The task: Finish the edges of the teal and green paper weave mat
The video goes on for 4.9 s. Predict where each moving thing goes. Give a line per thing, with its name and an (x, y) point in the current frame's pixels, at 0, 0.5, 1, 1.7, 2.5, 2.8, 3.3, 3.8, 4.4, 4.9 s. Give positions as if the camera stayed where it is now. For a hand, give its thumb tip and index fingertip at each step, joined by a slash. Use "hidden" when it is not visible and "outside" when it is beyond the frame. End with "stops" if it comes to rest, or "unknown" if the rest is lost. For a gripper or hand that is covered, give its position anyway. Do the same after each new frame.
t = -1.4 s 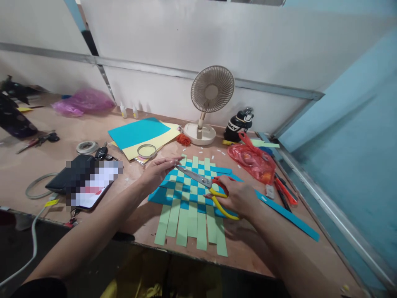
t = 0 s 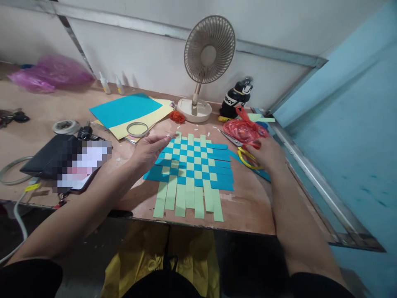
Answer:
small piece of white tape: hidden (191, 155) (196, 160) (199, 164) (198, 159) (197, 160) (197, 160) (197, 162) (198, 162) (198, 165)
left hand: (171, 138)/(173, 137) (161, 130)/(194, 155) (165, 137)/(199, 162) (169, 141)/(201, 167) (169, 144)/(202, 159) (172, 146)/(202, 161) (178, 158)/(201, 160) (183, 167)/(201, 160) unknown
right hand: (246, 143)/(251, 146) (204, 160)/(201, 156) (200, 165)/(197, 161) (197, 168)/(195, 167) (200, 164)/(198, 163) (199, 163)/(198, 163) (199, 165)/(196, 163) (198, 167)/(195, 163) (200, 167)/(197, 166) (200, 169)/(197, 168)

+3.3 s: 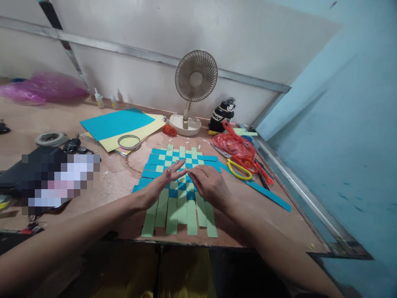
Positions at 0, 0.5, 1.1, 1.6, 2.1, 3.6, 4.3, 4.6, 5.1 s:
small piece of white tape: (188, 171) (187, 172) (189, 173) (189, 176) hidden hidden (202, 188) (203, 188) (205, 193)
left hand: (168, 168)/(192, 171) (173, 177)/(192, 171) unknown
right hand: (190, 175)/(187, 173) (189, 177)/(185, 174) (191, 177)/(188, 176) (191, 179)/(188, 179) (189, 161)/(180, 152) (213, 186)/(209, 181) (227, 203)/(226, 202) (249, 193)/(247, 189) (255, 190)/(255, 185)

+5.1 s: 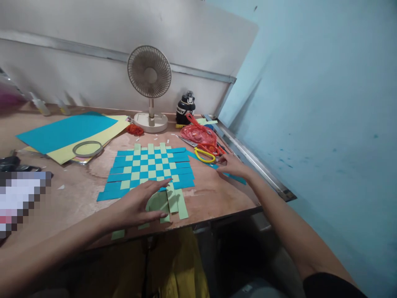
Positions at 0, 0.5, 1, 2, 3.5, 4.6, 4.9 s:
long teal paper strip: (216, 167) (218, 168) (219, 169) (218, 167) (243, 149) (233, 207) (231, 206)
left hand: (164, 213)/(171, 182) (143, 146)/(132, 127) (163, 210)/(175, 172) (153, 246)/(164, 196) (170, 208)/(172, 174) (179, 218)/(191, 195) (184, 207)/(197, 197)

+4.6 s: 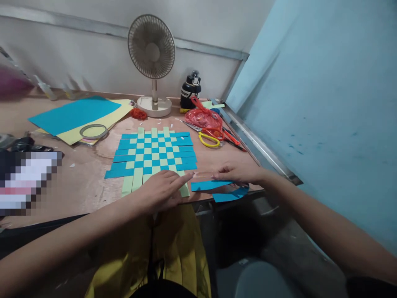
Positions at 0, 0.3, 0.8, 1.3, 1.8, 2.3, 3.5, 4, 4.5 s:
long teal paper strip: (236, 187) (233, 187) (236, 140) (224, 153) (233, 148) stops
small piece of white tape: hidden hidden (169, 164) (162, 161) (156, 157) (157, 151) (157, 143) stops
left hand: (181, 195)/(193, 175) (186, 185)/(199, 177) (164, 169)/(169, 167) (158, 161)/(159, 149) (152, 170)/(159, 158) (150, 167)/(161, 151) (141, 158)/(158, 141) (138, 159)/(158, 142) (143, 160)/(160, 146)
right hand: (212, 177)/(226, 183) (212, 180)/(217, 183) (223, 134)/(225, 139) (203, 149)/(207, 154) (177, 147)/(176, 147) (151, 152)/(156, 152) (157, 147)/(157, 154) stops

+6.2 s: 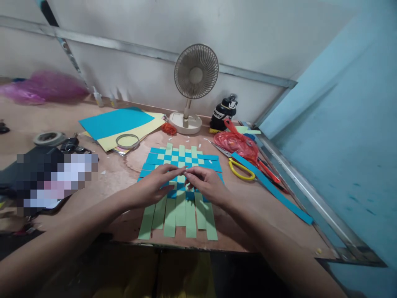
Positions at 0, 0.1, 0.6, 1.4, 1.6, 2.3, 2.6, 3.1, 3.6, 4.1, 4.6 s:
small piece of white tape: (185, 170) (186, 171) (187, 172) (187, 172) (188, 172) (187, 171) (170, 145) (158, 137) (165, 144) (167, 146) (168, 148)
left hand: (172, 184)/(189, 169) (170, 183)/(189, 169) (168, 182)/(189, 172) (170, 183)/(189, 172) (170, 182)/(189, 171) (166, 182)/(187, 172) (158, 164)/(171, 147) (152, 154)/(162, 134) (157, 160)/(167, 143) (158, 162)/(168, 147) (156, 163)/(169, 149)
right hand: (183, 175)/(180, 177) (185, 175)/(181, 176) (188, 174)/(184, 180) (188, 175)/(185, 179) (188, 175)/(185, 180) (190, 174)/(184, 179) (178, 168)/(168, 163) (181, 153)/(174, 149) (205, 167)/(196, 162) (221, 182)/(211, 174) (190, 192)/(175, 187)

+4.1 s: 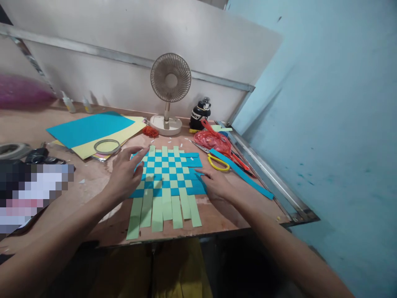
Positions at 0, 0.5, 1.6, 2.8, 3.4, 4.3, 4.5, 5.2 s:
small piece of white tape: (149, 147) (150, 148) (160, 155) (169, 164) (170, 165) (173, 166) (174, 167) (180, 162)
left hand: (142, 163)/(150, 147) (140, 164)/(151, 150) (148, 171)/(160, 152) (150, 177)/(169, 164) (155, 177)/(171, 164) (153, 180)/(172, 165) (162, 184)/(176, 165) (156, 180)/(173, 162)
right hand: (202, 175)/(193, 170) (175, 187)/(160, 185) (162, 169)/(158, 168) (170, 168)/(165, 171) (171, 168)/(164, 171) (174, 166)/(172, 171) (174, 165)/(174, 173) (180, 159)/(177, 169)

